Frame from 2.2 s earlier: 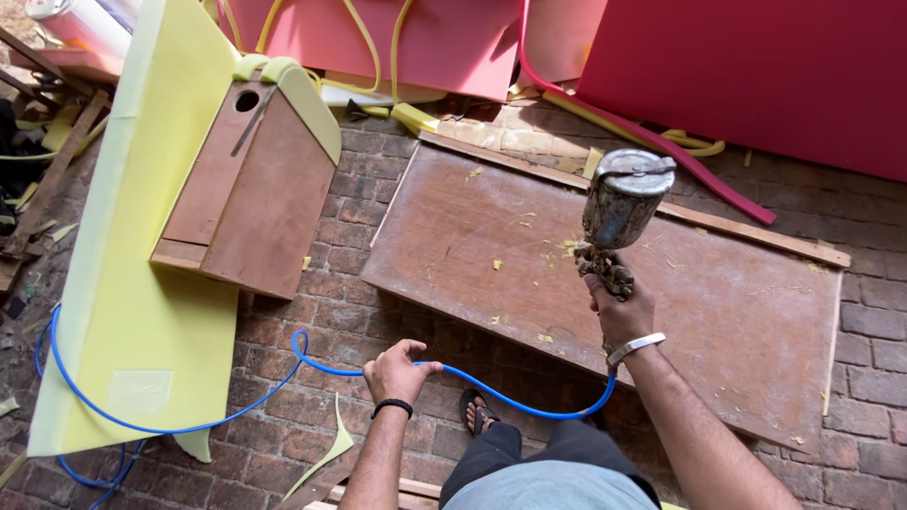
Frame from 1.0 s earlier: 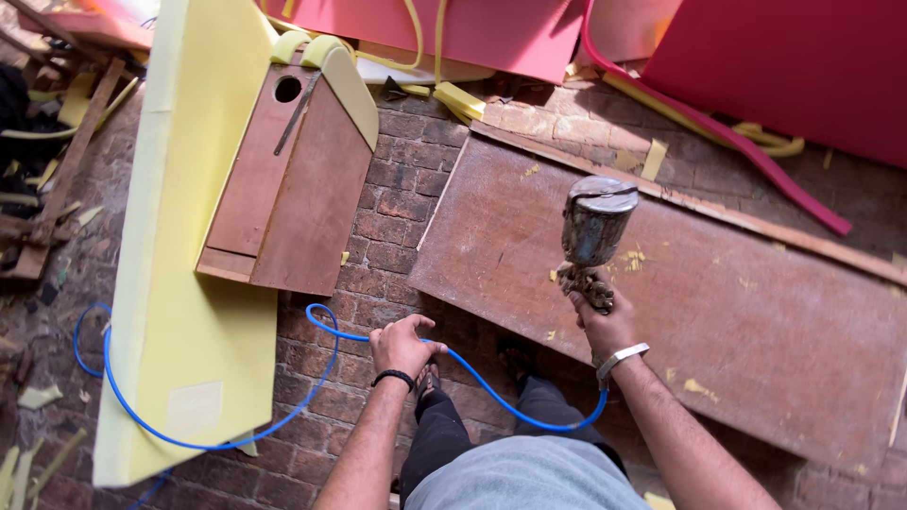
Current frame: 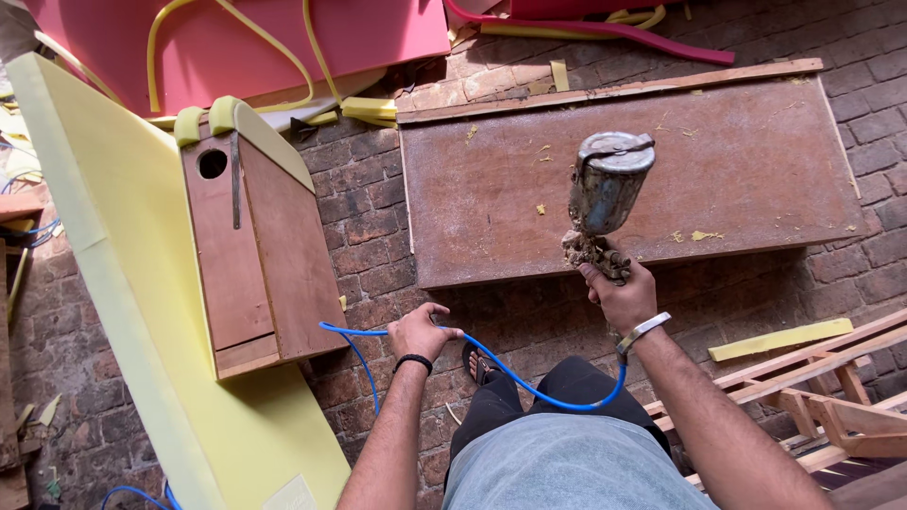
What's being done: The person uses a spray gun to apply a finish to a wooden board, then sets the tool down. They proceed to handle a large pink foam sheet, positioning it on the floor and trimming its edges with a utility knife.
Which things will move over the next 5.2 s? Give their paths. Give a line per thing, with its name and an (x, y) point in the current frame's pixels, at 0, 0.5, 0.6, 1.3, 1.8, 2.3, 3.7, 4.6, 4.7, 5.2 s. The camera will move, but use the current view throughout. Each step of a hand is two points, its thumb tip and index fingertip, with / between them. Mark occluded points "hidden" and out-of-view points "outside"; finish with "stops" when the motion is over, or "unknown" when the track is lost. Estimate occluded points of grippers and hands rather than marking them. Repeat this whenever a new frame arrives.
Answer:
metal spray gun: (602, 213) (626, 224) (636, 222) (686, 199) (733, 175) (747, 192) (816, 208) (841, 162) (844, 163) (835, 202)
blue air hose: (368, 333) (386, 324) (396, 315) (401, 313) (453, 288) (456, 291) (599, 311) (592, 337) (591, 337) (617, 327)
left hand: (462, 335)/(444, 315) (483, 336)/(466, 312) (491, 330)/(473, 306) (498, 322)/(480, 299) (553, 298)/(533, 277) (554, 303)/(535, 281) (689, 317)/(663, 296) (680, 324)/(654, 310) (681, 324)/(654, 310) (710, 322)/(681, 305)
right hand: (581, 267)/(593, 245) (607, 283)/(618, 269) (617, 280)/(630, 261) (655, 258)/(660, 245) (703, 238)/(718, 213) (715, 250)/(724, 230) (808, 264)/(802, 255) (822, 221)/(823, 192) (826, 221)/(826, 193) (828, 257)/(822, 257)

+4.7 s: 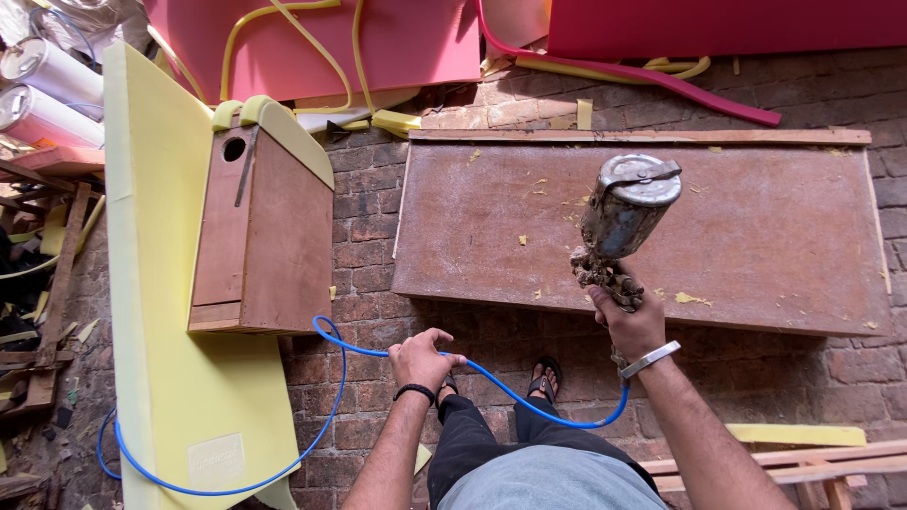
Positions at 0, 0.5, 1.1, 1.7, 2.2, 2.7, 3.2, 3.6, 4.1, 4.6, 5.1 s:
metal spray gun: (619, 234) (643, 275) (696, 288) (780, 268) (793, 293) (786, 323) (873, 317) (850, 340) (858, 345) (855, 349) outside
blue air hose: (368, 353) (402, 350) (427, 347) (441, 349) (447, 359) (478, 356) (475, 365) (481, 352) (494, 351) (502, 353) (508, 354)
left hand: (465, 362)/(448, 343) (498, 367)/(481, 345) (522, 369)/(506, 347) (537, 367)/(513, 355) (549, 378)/(523, 370) (577, 385)/(551, 371) (577, 393)/(550, 379) (579, 387)/(555, 369) (590, 386)/(565, 369) (597, 387)/(572, 370) (604, 386)/(579, 369)
right hand: (592, 288)/(606, 262) (622, 328)/(628, 328) (670, 341)/(688, 323) (724, 316)/(745, 293) (741, 337)/(769, 316) (751, 375)/(769, 365) (804, 358)/(823, 343) (789, 382)/(808, 374) (800, 386)/(810, 384) (800, 390)/(809, 393) (861, 401)/(873, 405)

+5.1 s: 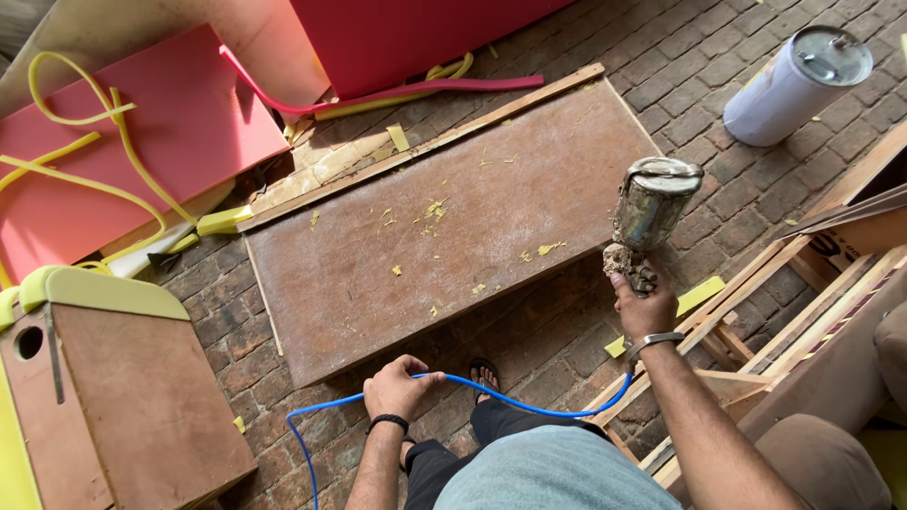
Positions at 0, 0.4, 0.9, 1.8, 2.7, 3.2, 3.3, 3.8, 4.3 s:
metal spray gun: (648, 227) (640, 209) (564, 208) (679, 189) (743, 209) (802, 163) (805, 172) (840, 196) (748, 222)
blue air hose: (344, 401) (335, 398) (327, 410) (352, 378) (406, 349) (425, 339) (427, 338) (439, 335) (416, 345)
left hand: (443, 377)/(421, 374) (438, 373)/(415, 370) (431, 380)/(408, 378) (455, 354)/(431, 353) (499, 339)/(476, 334) (516, 324)/(490, 326) (517, 324)/(492, 326) (529, 326)/(503, 326) (509, 336)/(486, 329)
right hand: (615, 276)/(625, 273) (603, 259)/(616, 242) (550, 266)/(559, 235) (637, 235)/(656, 218) (695, 252)/(703, 252) (740, 210)/(751, 205) (745, 219)/(758, 212) (774, 235)/(798, 229) (702, 267)/(708, 265)

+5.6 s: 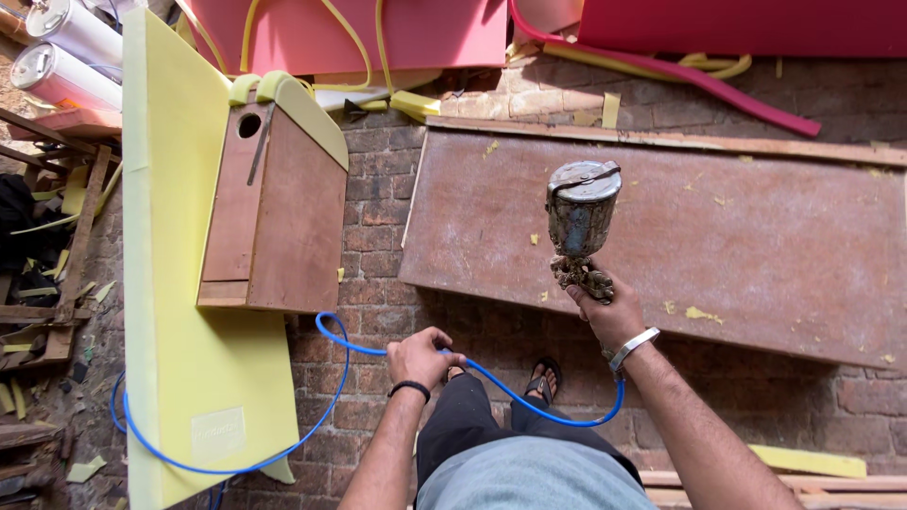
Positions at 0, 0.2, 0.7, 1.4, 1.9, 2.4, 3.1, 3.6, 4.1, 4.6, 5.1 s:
metal spray gun: (581, 231) (567, 169) (475, 28) outside (486, 0) (559, 9) (595, 11) outside (563, 7) (684, 23) (693, 28)
blue air hose: (367, 351) (345, 325) (305, 197) (270, 157) (307, 148) (347, 149) (377, 148) (331, 165) (353, 154) (412, 149) (432, 159)
left hand: (464, 361)/(448, 347) (440, 326)/(423, 316) (386, 195)/(374, 193) (344, 150)/(334, 151) (382, 149)/(371, 148) (427, 150)/(412, 149) (461, 154)/(444, 151) (415, 160)/(399, 160) (436, 155)/(421, 153) (497, 158)/(480, 155) (518, 165)/(499, 162)
right hand: (571, 289)/(583, 262) (549, 226)/(566, 198) (459, 81)/(481, 57) (406, 39)/(429, 22) (466, 46)/(490, 33) (537, 55)/(561, 43) (572, 57)/(589, 46) (504, 43)/(514, 30) (543, 53)/(563, 37) (648, 71)/(664, 66) (662, 77)/(678, 73)

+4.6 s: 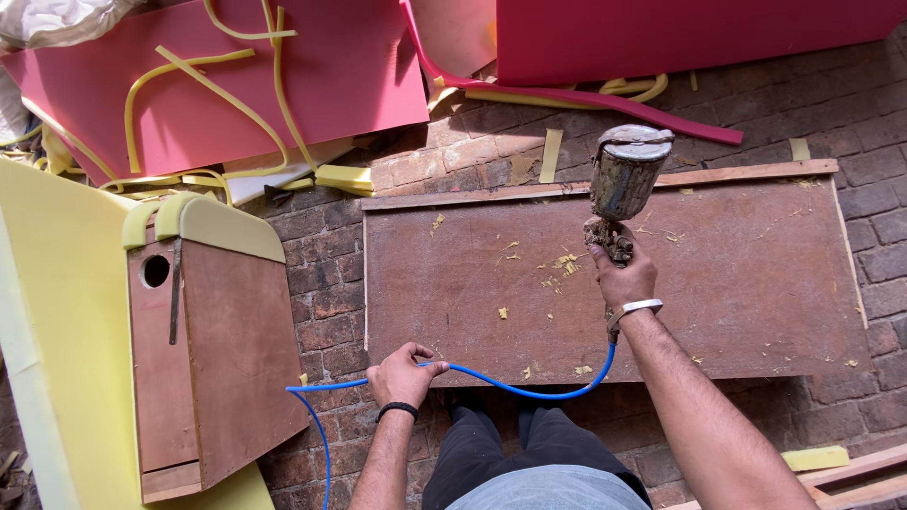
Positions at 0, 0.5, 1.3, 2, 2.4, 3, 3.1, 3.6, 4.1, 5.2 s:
metal spray gun: (622, 194) (632, 197) (687, 193) (735, 206) (760, 211) (759, 211) (756, 211) (810, 211) (841, 221) (894, 247)
blue air hose: (347, 384) (373, 398) (411, 384) (451, 384) (465, 385) (479, 375) (479, 379) (490, 371) (508, 361) (515, 362)
left hand: (449, 367)/(428, 359) (475, 374)/(452, 367) (514, 366)/(490, 357) (554, 371)/(528, 362) (568, 375)/(541, 364) (580, 370)/(553, 358) (579, 371)/(553, 359) (590, 368)/(563, 356) (607, 363)/(581, 351) (611, 371)/(585, 359)
right hand: (594, 249)/(609, 236) (611, 255)/(625, 241) (659, 250)/(670, 242) (704, 263)/(710, 263) (726, 267)/(730, 269) (727, 268)/(732, 264) (723, 266)/(727, 264) (769, 265)/(788, 248) (792, 275)/(808, 264) (837, 290)/(862, 280)

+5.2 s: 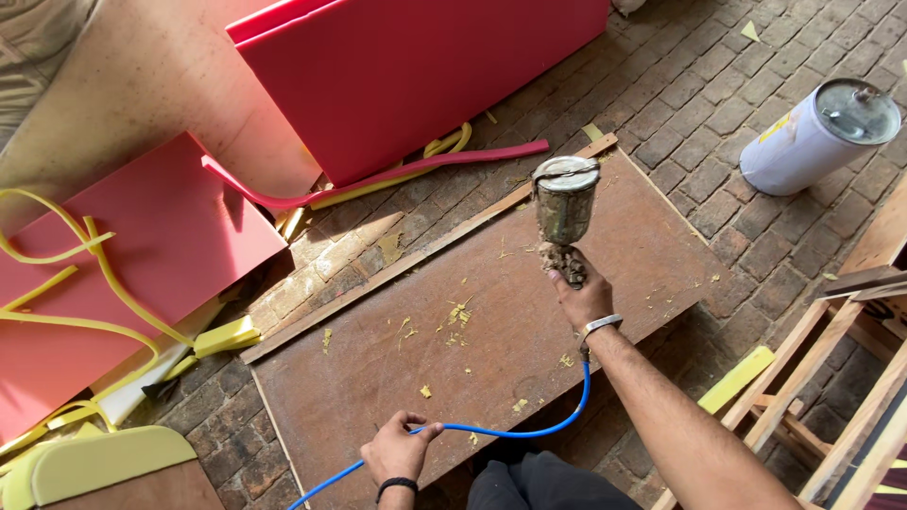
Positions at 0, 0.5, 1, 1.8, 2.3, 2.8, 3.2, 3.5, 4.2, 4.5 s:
metal spray gun: (565, 220) (626, 172) (683, 133) (679, 126) (713, 89) (740, 67) (757, 52) (753, 53) (776, 45) (783, 43)
blue air hose: (344, 472) (456, 422) (553, 397) (518, 378) (572, 341) (661, 308) (669, 294) (670, 291) (681, 279) (685, 279)
left hand: (441, 427)/(419, 426) (535, 372)/(512, 376) (623, 338)/(598, 345) (596, 328)/(570, 330) (639, 288)/(614, 294) (709, 253)/(683, 263) (715, 242)/(690, 250) (717, 241)/(693, 249) (730, 231)/(706, 239) (734, 231)/(710, 239)
right hand: (552, 269)/(565, 252) (621, 225)/(629, 204) (682, 185)/(685, 179) (675, 181)/(679, 179) (709, 140)/(712, 136) (746, 113)/(745, 110) (762, 101)/(762, 98) (760, 98)/(759, 91) (777, 92)/(779, 95) (783, 89)/(785, 87)

